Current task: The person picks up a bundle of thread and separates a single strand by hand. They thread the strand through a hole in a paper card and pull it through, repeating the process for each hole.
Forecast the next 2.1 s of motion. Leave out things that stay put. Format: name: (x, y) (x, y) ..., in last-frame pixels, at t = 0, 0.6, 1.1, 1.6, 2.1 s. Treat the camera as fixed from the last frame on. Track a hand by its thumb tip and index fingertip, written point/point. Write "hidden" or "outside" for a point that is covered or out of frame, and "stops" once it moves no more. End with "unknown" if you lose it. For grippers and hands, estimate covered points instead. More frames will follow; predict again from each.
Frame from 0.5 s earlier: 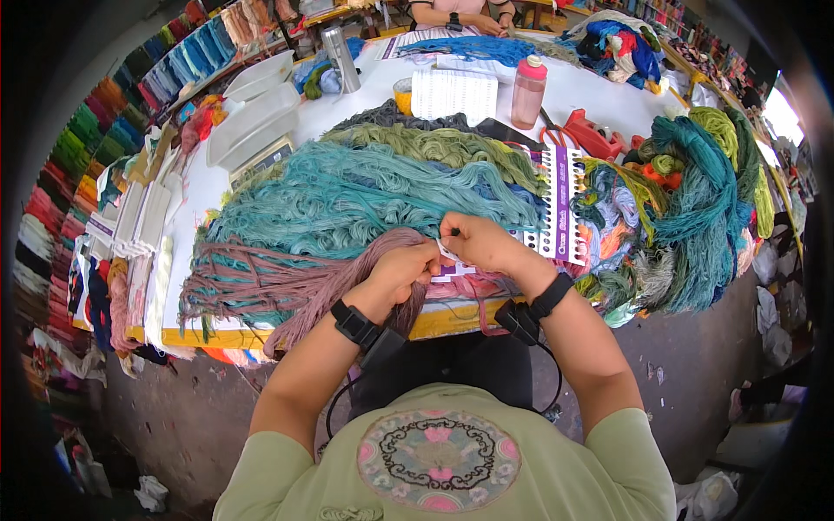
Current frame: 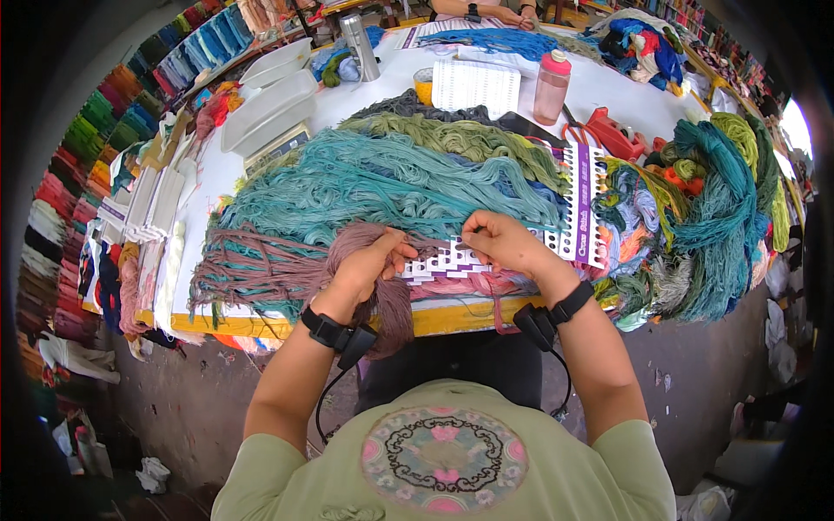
mauve-brown thread bundle: (369, 260) (376, 258) (407, 252) (417, 251) (292, 300)
white and purple perforated paper card: (461, 255) (457, 256) (473, 264) (479, 259) (458, 260)
left hand: (399, 229)/(404, 240) (414, 223)/(419, 240) (461, 249)/(475, 245) (469, 253)/(474, 258) (252, 242)/(253, 250)

